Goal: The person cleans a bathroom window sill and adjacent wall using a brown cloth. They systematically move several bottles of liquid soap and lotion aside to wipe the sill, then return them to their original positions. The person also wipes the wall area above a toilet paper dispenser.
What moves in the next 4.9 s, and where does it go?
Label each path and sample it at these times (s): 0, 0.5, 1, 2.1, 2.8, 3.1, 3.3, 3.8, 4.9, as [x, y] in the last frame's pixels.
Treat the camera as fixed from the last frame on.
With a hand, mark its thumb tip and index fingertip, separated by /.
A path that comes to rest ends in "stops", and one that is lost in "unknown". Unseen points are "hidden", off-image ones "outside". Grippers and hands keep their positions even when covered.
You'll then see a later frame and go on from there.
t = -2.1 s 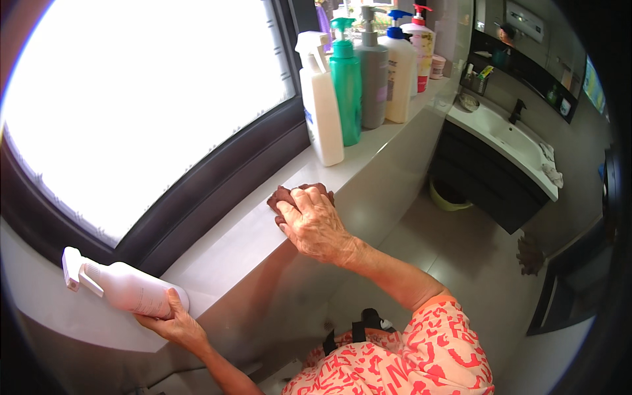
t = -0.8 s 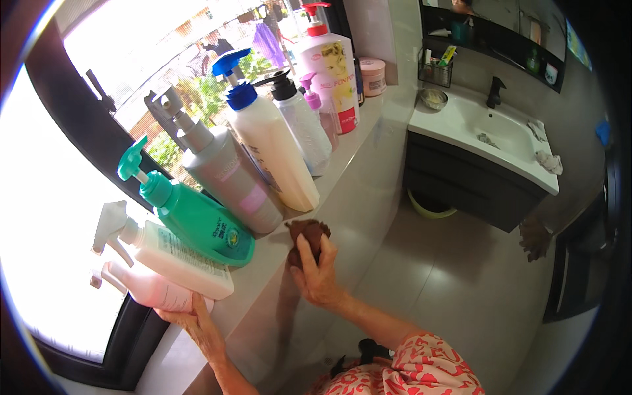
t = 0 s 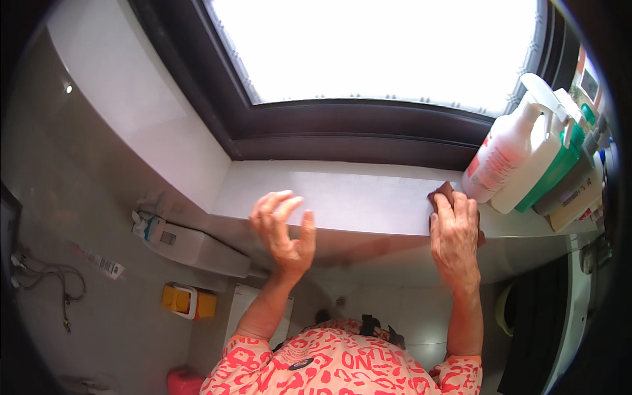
brown cloth: [444, 199] [364, 182] [268, 174] [266, 173] [250, 147] [191, 42] outside [200, 74] [249, 107]
left hand: [307, 212]/[298, 199] [207, 217]/[189, 207] [192, 195]/[168, 184] [192, 208]/[174, 183] [197, 183]/[170, 173] [202, 186]/[170, 179] [205, 187]/[172, 180] [202, 183]/[168, 179] [202, 178]/[167, 176]
right hand: [437, 217]/[438, 196] [329, 183]/[332, 162] [242, 186]/[243, 177] [241, 192]/[242, 179] [255, 163]/[249, 154] [203, 59]/[192, 53] [172, 21]/outside [215, 104]/[205, 64] [253, 122]/[240, 110]

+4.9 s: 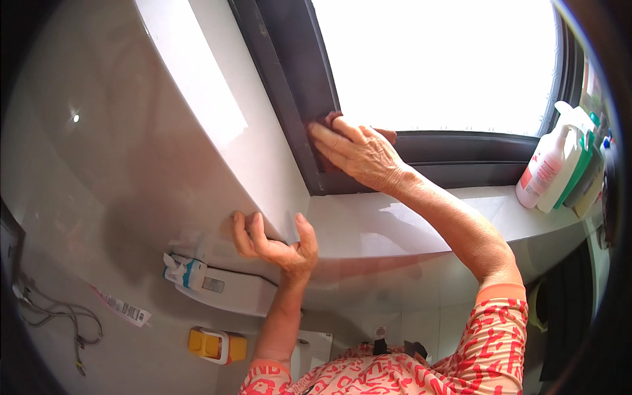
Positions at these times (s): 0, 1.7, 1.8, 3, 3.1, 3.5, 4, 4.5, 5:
brown cloth: [334, 136] [213, 88] [194, 89] [310, 222] [311, 225] [384, 215] [481, 182] [406, 180] [369, 177]
left hand: [293, 215]/[255, 213] [315, 262]/[253, 219] [314, 264]/[252, 220] [308, 255]/[249, 217] [296, 245]/[249, 214] [287, 228]/[247, 216] [287, 219]/[244, 216] [290, 219]/[248, 218] [297, 216]/[256, 216]
right hand: [338, 152]/[324, 138] [216, 135]/[205, 60] [205, 136]/[187, 53] [308, 224]/[319, 206] [311, 224]/[324, 210] [392, 206]/[387, 197] [493, 173]/[497, 163] [414, 176]/[413, 159] [330, 199]/[326, 186]

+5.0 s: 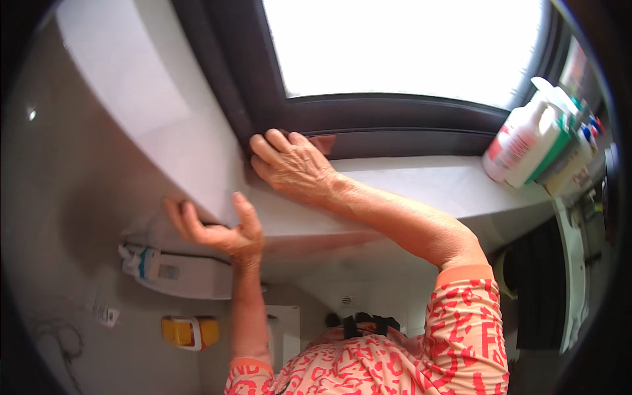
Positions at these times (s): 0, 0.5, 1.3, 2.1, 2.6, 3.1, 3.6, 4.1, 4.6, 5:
brown cloth: [314, 145] [418, 147] [309, 175] [326, 284] [302, 291] [230, 296] [169, 182] [149, 239] [217, 291] [232, 280]
left hand: [233, 194]/[185, 200] [227, 191]/[176, 198] [236, 214]/[188, 197] [289, 273]/[298, 255] [310, 302]/[307, 279] [213, 298]/[217, 278] [210, 179]/[155, 162] [116, 212]/[137, 203] [145, 266]/[167, 281] [162, 269]/[182, 286]
right hand: [272, 172]/[266, 158] [416, 154]/[421, 149] [314, 185]/[309, 161] [311, 284]/[297, 272] [281, 283]/[266, 272] [292, 234]/[275, 213] [310, 206]/[299, 182] [309, 210]/[295, 189] [214, 260]/[212, 253] [196, 255]/[226, 248]

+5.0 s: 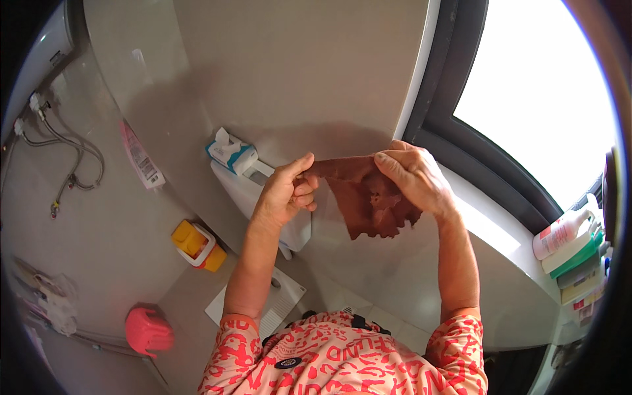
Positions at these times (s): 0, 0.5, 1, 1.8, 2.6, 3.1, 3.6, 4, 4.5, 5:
brown cloth: [370, 196] [329, 210] [281, 149] [314, 43] [326, 35] [273, 84] [358, 156] [293, 115] [330, 100] [304, 18]
left hand: [307, 155]/[308, 180] [340, 187]/[348, 193] [338, 173]/[335, 169] [330, 51]/[334, 42] [340, 44]/[329, 21] [305, 83]/[294, 69] [393, 160]/[389, 150] [319, 101]/[313, 93] [363, 104]/[355, 90] [331, 27]/[318, 11]
right hand: [376, 156]/[382, 171] [317, 186]/[317, 189] [345, 215]/[334, 183] [409, 182]/[423, 160] [415, 190]/[427, 165] [412, 189]/[426, 167] [413, 187]/[421, 165] [409, 194]/[417, 171] [387, 172]/[401, 152] [363, 145]/[379, 124]

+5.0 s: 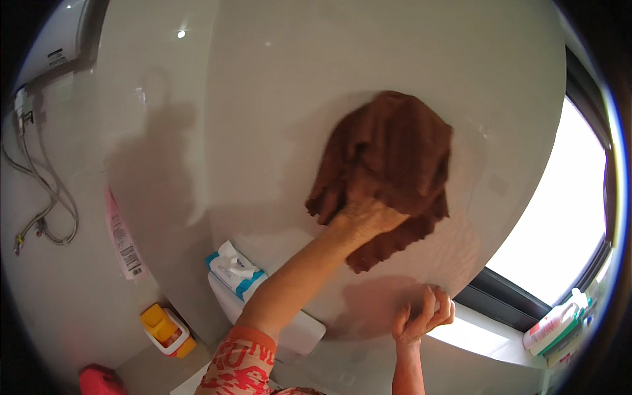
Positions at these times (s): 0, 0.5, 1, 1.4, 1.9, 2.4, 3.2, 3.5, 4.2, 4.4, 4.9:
brown cloth: [387, 168] [276, 159] [414, 218] [361, 153] [259, 158] [283, 189] [282, 154] [241, 173] [332, 261] [351, 253] [276, 146]
left hand: [413, 188]/[405, 166] [300, 171]/[291, 156] [438, 237]/[441, 212] [397, 171]/[391, 142] [283, 160]/[279, 149] [320, 198]/[312, 179] [304, 170]/[298, 149] [264, 173]/[257, 158] [363, 280]/[361, 264] [379, 264]/[379, 247] [304, 149]/[298, 135]
right hand: [407, 304]/[428, 289] [409, 309]/[434, 294] [411, 304]/[431, 289] [413, 306]/[438, 292] [416, 308]/[442, 295] [413, 303]/[436, 287] [419, 306]/[443, 292] [422, 305]/[445, 291] [421, 305]/[438, 291] [415, 302]/[430, 287] [410, 308]/[430, 295]

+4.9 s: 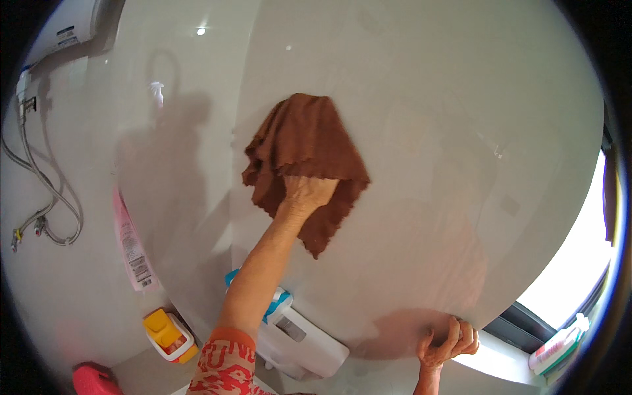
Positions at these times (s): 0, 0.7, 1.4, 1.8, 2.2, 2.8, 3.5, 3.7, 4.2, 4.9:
brown cloth: [304, 158] [356, 221] [469, 233] [379, 206] [364, 282] [348, 259] [277, 221] [299, 240] [364, 315] [328, 319]
left hand: [336, 163]/[329, 146] [389, 252]/[385, 240] [477, 272]/[485, 250] [414, 233]/[412, 209] [390, 299]/[386, 287] [361, 276]/[359, 260] [314, 237]/[308, 225] [335, 259]/[329, 246] [395, 329]/[394, 315] [349, 329]/[348, 311]
right hand: [434, 331]/[454, 319] [417, 337]/[438, 324] [415, 342]/[441, 328] [423, 343]/[450, 329] [423, 347]/[451, 328] [427, 342]/[455, 325] [429, 340]/[456, 319] [429, 339]/[454, 320] [426, 344]/[450, 323] [355, 353]/[368, 330]

